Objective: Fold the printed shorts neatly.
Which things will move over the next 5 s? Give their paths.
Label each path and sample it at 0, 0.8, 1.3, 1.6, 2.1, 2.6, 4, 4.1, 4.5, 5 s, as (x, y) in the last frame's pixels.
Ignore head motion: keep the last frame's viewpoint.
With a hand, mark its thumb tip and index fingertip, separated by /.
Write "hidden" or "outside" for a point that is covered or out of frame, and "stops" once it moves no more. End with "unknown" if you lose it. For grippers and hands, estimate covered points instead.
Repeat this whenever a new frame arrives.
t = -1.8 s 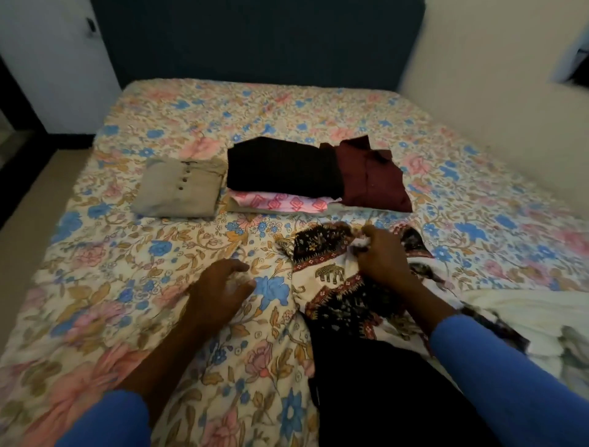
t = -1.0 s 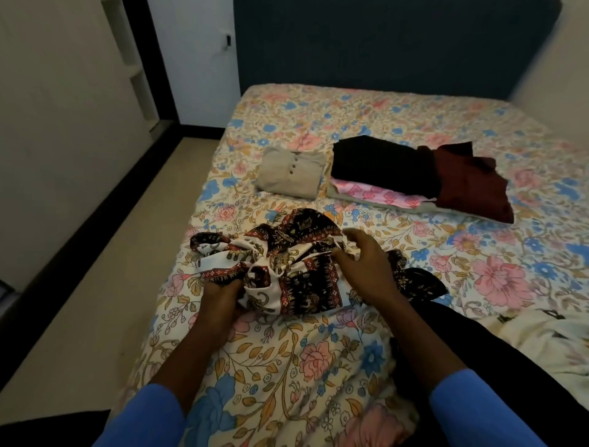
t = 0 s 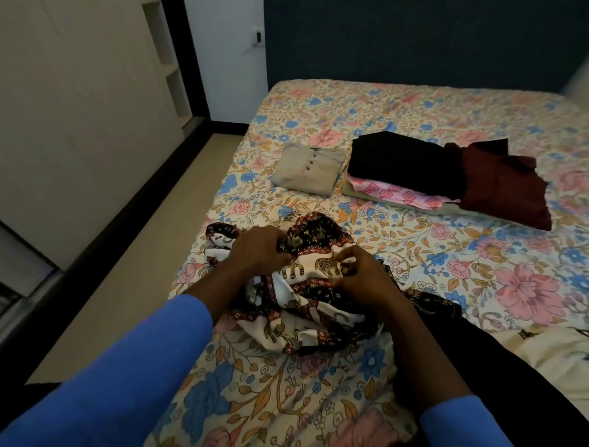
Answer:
elephant-print shorts: (299, 286) (295, 291) (215, 229) (147, 151) hidden hidden (263, 107) (265, 195) (260, 317) (273, 333)
left hand: (290, 243)/(282, 234) (316, 230)/(326, 229) outside unknown
right hand: (332, 283)/(339, 265) (317, 247)/(325, 194) (313, 105)/(332, 78) unknown

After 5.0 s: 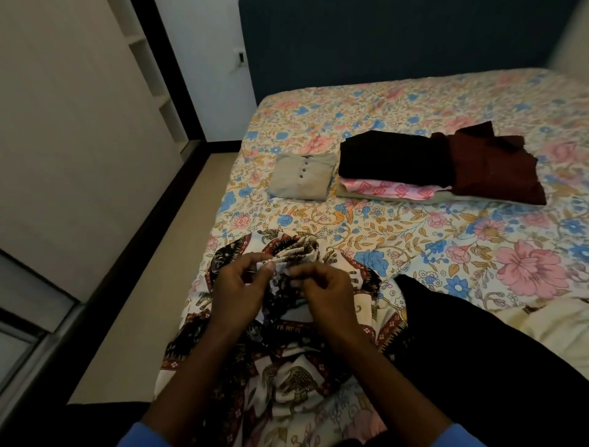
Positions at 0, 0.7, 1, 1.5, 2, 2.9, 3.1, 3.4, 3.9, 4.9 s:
elephant-print shorts: (281, 336) (223, 360) (186, 374) (203, 385) (192, 388) (146, 72) (255, 303) (259, 307) (248, 302) (214, 286)
left hand: (270, 261)/(275, 257) (167, 221)/(183, 209) (134, 190)/(150, 200) (115, 283)/(121, 295) (83, 293)/(95, 304) outside (105, 235)/(118, 241) (127, 287)/(138, 294) (120, 284)/(134, 302) (85, 234)/(96, 236)
right hand: (304, 277)/(296, 255) (224, 231)/(222, 221) (141, 215)/(154, 179) (268, 339)/(286, 340) (234, 278)/(236, 294) (311, 10)/outside (319, 293)/(314, 283) (294, 287)/(310, 314) (269, 298)/(287, 303) (301, 220)/(288, 202)

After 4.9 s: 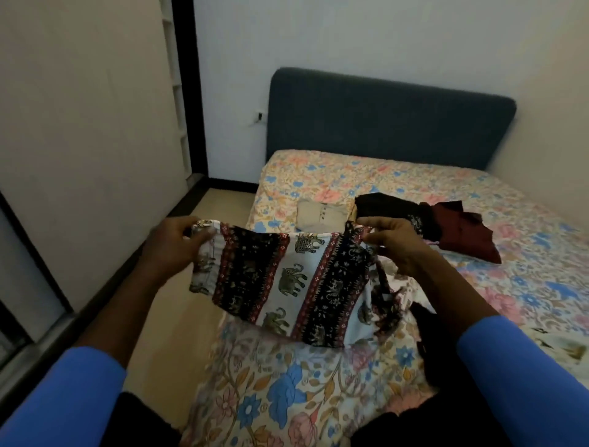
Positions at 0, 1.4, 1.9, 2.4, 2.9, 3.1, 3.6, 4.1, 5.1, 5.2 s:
elephant-print shorts: (299, 281) (524, 116) (335, 287) (356, 296) (399, 316) (404, 316) (411, 323) (422, 325) (422, 308) (418, 310)
left hand: (216, 226)/(210, 231) outside/(342, 23) (253, 239)/(253, 238) (355, 260)/(353, 254) (414, 299)/(404, 286) (412, 301)/(402, 286) (432, 281)/(425, 263) (429, 285)/(427, 276) (424, 263)/(423, 254) (423, 269)/(421, 263)
right hand: (365, 241)/(357, 228) outside (357, 242)/(354, 235) (397, 278)/(398, 270) (500, 301)/(502, 310) (521, 278)/(522, 286) (511, 291)/(520, 273) (574, 304)/(577, 309) (537, 297)/(558, 309) (560, 314)/(566, 321)

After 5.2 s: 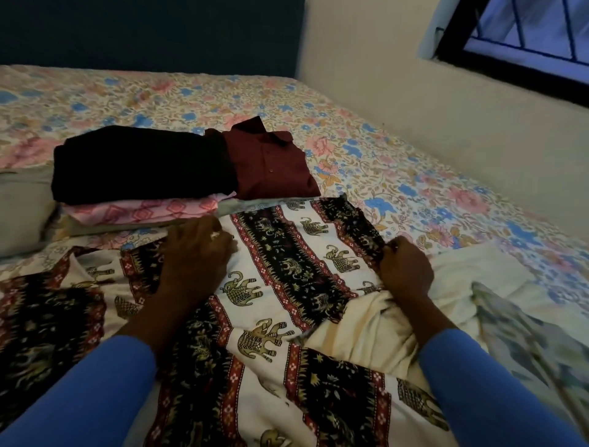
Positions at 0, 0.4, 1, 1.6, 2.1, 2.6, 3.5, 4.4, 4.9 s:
elephant-print shorts: (230, 318) (254, 314) (300, 289) (234, 412) (265, 419) (255, 333) (142, 313) (57, 337) (64, 337)
left hand: (221, 248)/(215, 239) (290, 214)/(290, 210) (341, 199)/(337, 187) (249, 372)/(280, 349) (275, 292)/(272, 293) (182, 248)/(188, 249) (121, 309)/(119, 304) (123, 390)/(112, 395) (160, 383)/(162, 382)
right hand: (385, 246)/(391, 249) (395, 252)/(408, 253) (423, 259)/(426, 256) (456, 442)/(456, 384) (486, 334)/(485, 342) (439, 215)/(432, 216) (245, 224)/(247, 222) (59, 251)/(97, 243) (94, 222)/(108, 217)

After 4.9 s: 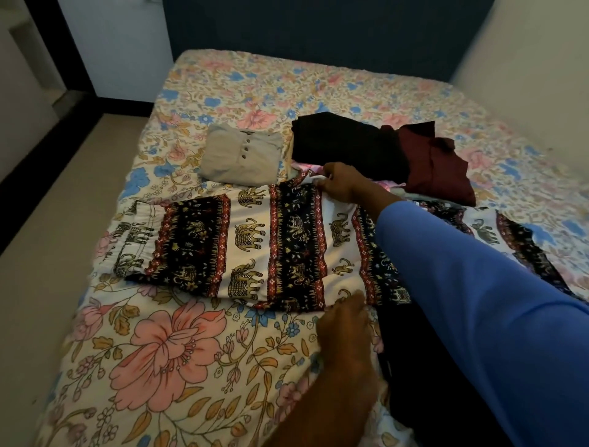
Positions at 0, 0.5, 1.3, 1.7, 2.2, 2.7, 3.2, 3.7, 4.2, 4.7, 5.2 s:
elephant-print shorts: (294, 247) (299, 216) hidden (76, 223) (147, 161) (116, 290) (226, 293) (119, 364) (208, 283) (253, 232) (240, 297)
left hand: (369, 294)/(363, 295) (338, 241)/(335, 235) unknown
right hand: (314, 180)/(317, 178) (335, 127)/(346, 126) unknown

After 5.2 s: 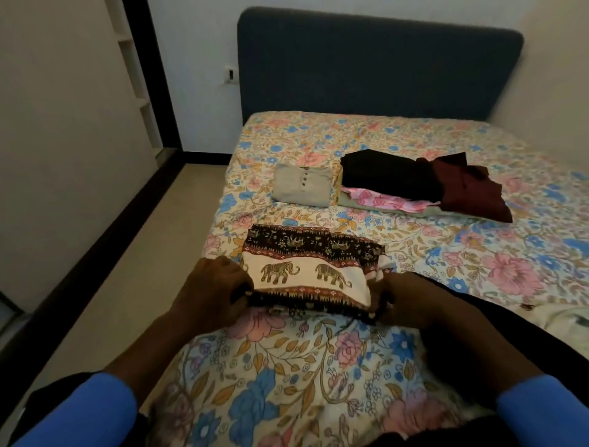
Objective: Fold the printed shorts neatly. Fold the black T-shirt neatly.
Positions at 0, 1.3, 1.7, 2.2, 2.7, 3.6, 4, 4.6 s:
elephant-print shorts: (311, 270) (316, 274) (317, 273) (318, 269) (357, 219) (392, 162) (398, 169) (398, 169)
black T-shirt: (502, 327) (502, 327) (502, 327) (502, 327) (502, 327) (502, 327) (511, 359) (377, 197)
left hand: (252, 295)/(246, 293) (257, 258)/(232, 253) (276, 275)/(266, 273) (283, 268)/(284, 270) (318, 203)/(327, 203) (365, 189)/(350, 176) (389, 282)/(378, 263) (299, 242)/(317, 252)
right hand: (369, 318)/(376, 312) (354, 267)/(376, 274) (356, 277)/(356, 279) (344, 275)/(348, 280) (388, 218)/(376, 219) (427, 198)/(431, 196) (479, 310)/(488, 313) (369, 140)/(367, 148)

